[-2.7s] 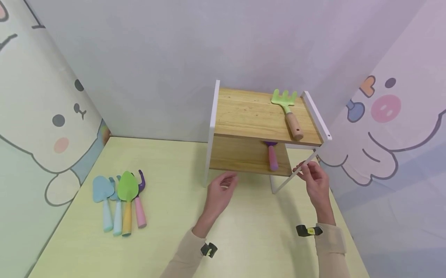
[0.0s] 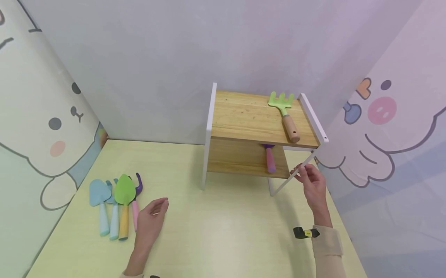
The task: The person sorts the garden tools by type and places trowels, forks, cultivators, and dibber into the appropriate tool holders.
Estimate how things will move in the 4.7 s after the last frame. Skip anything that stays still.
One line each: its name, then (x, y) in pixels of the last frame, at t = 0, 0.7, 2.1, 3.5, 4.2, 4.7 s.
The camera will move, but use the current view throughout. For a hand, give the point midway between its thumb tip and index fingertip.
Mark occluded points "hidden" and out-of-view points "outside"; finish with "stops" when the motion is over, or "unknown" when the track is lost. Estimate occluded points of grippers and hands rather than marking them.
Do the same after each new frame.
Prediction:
purple garden fork with pink handle: (135, 202) (135, 202) (138, 200) (156, 198) (161, 196) (164, 193)
left hand: (165, 203) (147, 208) (135, 215) (154, 214) (160, 213) (163, 211)

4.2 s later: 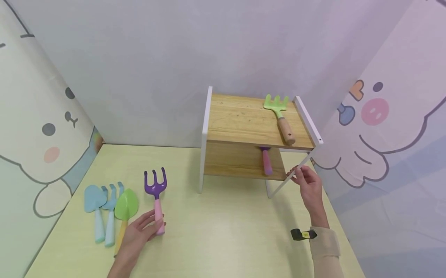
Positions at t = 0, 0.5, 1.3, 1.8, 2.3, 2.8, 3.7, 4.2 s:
purple garden fork with pink handle: (157, 201) (161, 198) (169, 197) (176, 196) (183, 195) (197, 188) (223, 167) (235, 152)
left hand: (157, 218) (159, 216) (169, 217) (174, 219) (181, 218) (195, 212) (219, 193) (232, 179)

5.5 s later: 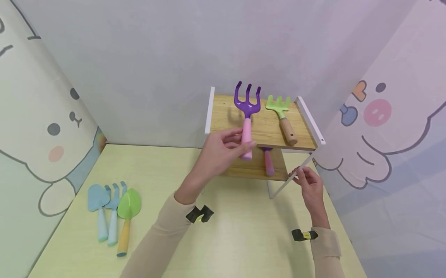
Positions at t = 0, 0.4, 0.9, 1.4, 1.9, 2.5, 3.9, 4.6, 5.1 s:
purple garden fork with pink handle: (247, 120) (250, 118) (253, 118) stops
left hand: (251, 137) (258, 132) (261, 130) (266, 130) (265, 127) (259, 123) (250, 135) (238, 153) (222, 168)

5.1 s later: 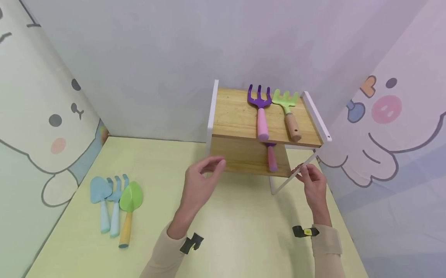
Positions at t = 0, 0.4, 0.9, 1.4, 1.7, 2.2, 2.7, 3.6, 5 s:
left hand: (225, 163) (217, 169) (207, 178) (198, 185) (191, 189) (179, 197) (163, 204) (139, 219) (125, 232)

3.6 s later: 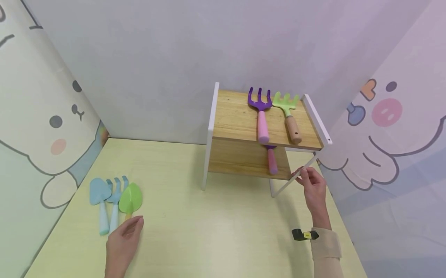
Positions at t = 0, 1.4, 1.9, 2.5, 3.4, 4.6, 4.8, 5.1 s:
green trowel with yellow handle: (129, 215) (130, 215) (130, 216) (135, 216) (144, 209) (166, 205) (169, 205) (176, 205)
left hand: (138, 221) (124, 234) (124, 232) (131, 231) (140, 228) (162, 226) (165, 227) (171, 226)

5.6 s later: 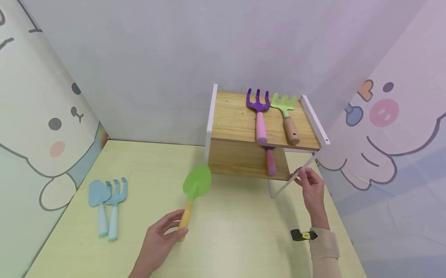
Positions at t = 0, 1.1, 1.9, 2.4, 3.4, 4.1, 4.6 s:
green trowel with yellow handle: (190, 202) (216, 188) (227, 170) (232, 161) (242, 152) stops
left hand: (184, 224) (210, 209) (223, 189) (230, 178) (243, 165) (245, 162) (249, 161)

